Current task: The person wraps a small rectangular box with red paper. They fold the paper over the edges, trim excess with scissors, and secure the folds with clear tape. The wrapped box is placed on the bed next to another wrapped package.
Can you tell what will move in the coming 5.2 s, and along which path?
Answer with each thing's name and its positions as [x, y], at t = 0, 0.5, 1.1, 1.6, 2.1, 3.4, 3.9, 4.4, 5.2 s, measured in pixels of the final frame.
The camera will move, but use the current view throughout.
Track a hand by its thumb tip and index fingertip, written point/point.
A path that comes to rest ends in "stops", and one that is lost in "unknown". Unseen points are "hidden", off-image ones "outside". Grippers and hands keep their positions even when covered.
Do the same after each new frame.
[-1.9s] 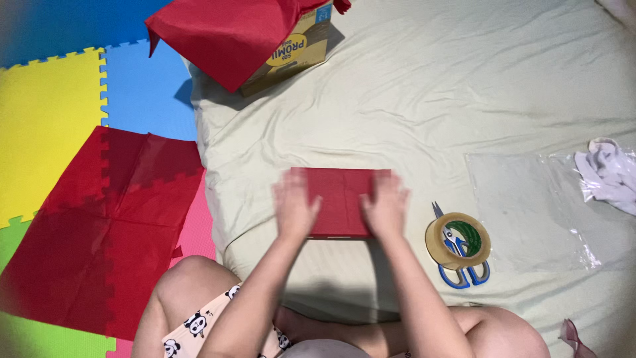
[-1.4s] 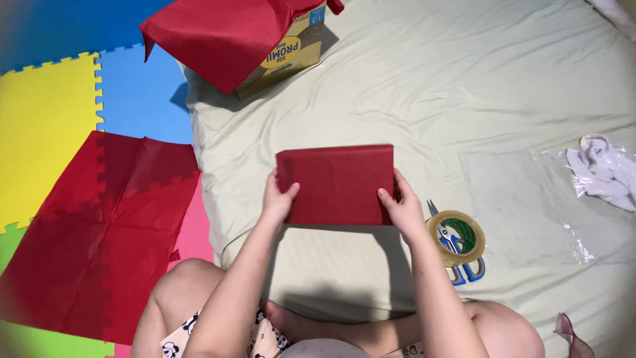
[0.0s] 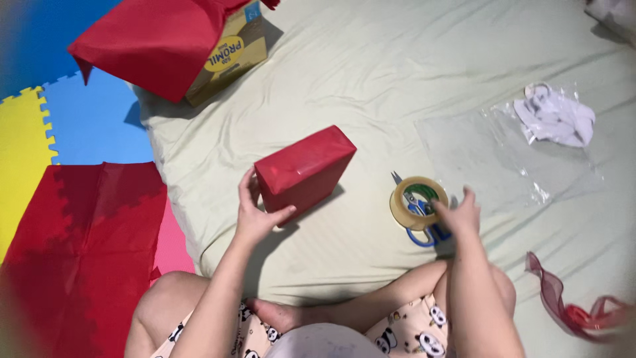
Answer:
roll of clear tape: [418, 203] [413, 193] [364, 226] [346, 234] [342, 243] stops
blue-handled scissors: [416, 214] [416, 214] [416, 214] [416, 214] [416, 214] [416, 214] [414, 210] [414, 230] [394, 219]
left hand: [293, 208]/[251, 167] [283, 215]/[222, 184] [351, 264]/[335, 194] [348, 271]/[342, 221] [346, 282]/[331, 220] [332, 253]/[349, 202] [329, 252]/[346, 200] [334, 252]/[350, 199] [335, 251]/[351, 199]
right hand: [434, 198]/[469, 181] [432, 194]/[477, 163] [392, 216]/[445, 175] [376, 218]/[372, 213] [360, 227]/[364, 224] [400, 181]/[403, 183] [412, 223]/[428, 209] [423, 252]/[412, 230] [404, 238]/[393, 220]

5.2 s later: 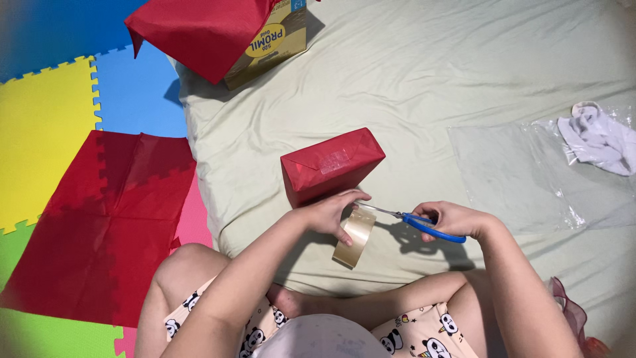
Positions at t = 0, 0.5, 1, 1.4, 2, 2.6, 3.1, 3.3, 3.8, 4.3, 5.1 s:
small box wrapped in red paper: [330, 166] [330, 166] [330, 166] [330, 166] [330, 166] [330, 166] [330, 166] [330, 166] [330, 166] [331, 170] [338, 190]
roll of clear tape: [354, 238] [353, 238] [353, 239] [354, 239] [352, 241] [352, 239] [383, 244] stops
blue-handled scissors: [412, 220] [412, 219] [412, 218] [412, 218] [433, 217] [393, 234] stops
cut strip of clear tape: hidden hidden hidden hidden hidden hidden [389, 225] [377, 222] [398, 180] [357, 149] [298, 173]
left hand: [348, 247]/[370, 198] [348, 246]/[371, 197] [348, 248]/[370, 199] [349, 248]/[370, 196] [345, 248]/[362, 186] [347, 250]/[361, 191] [342, 218]/[369, 233] [340, 209]/[367, 226] [322, 217]/[331, 209] [307, 197]/[279, 142] [299, 203]/[302, 148]
right hand: [420, 243]/[410, 224] [423, 242]/[415, 224] [423, 240]/[417, 224] [423, 236]/[418, 224] [436, 235]/[442, 212] [368, 226]/[367, 211] [402, 200]/[401, 204] [404, 199]/[390, 215] [423, 192]/[420, 191] [372, 143]/[369, 142] [298, 160]/[304, 163]

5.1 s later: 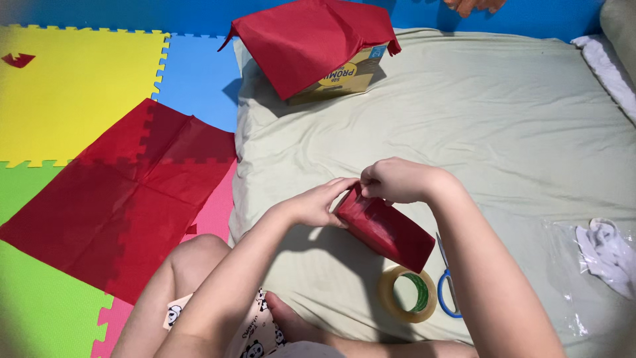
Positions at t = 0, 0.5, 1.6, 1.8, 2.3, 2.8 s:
right hand: [367, 193]/[368, 196] [365, 190]/[368, 192] [364, 187]/[364, 187] [366, 187]/[364, 186] [364, 200]/[369, 190] [362, 205]/[370, 186]

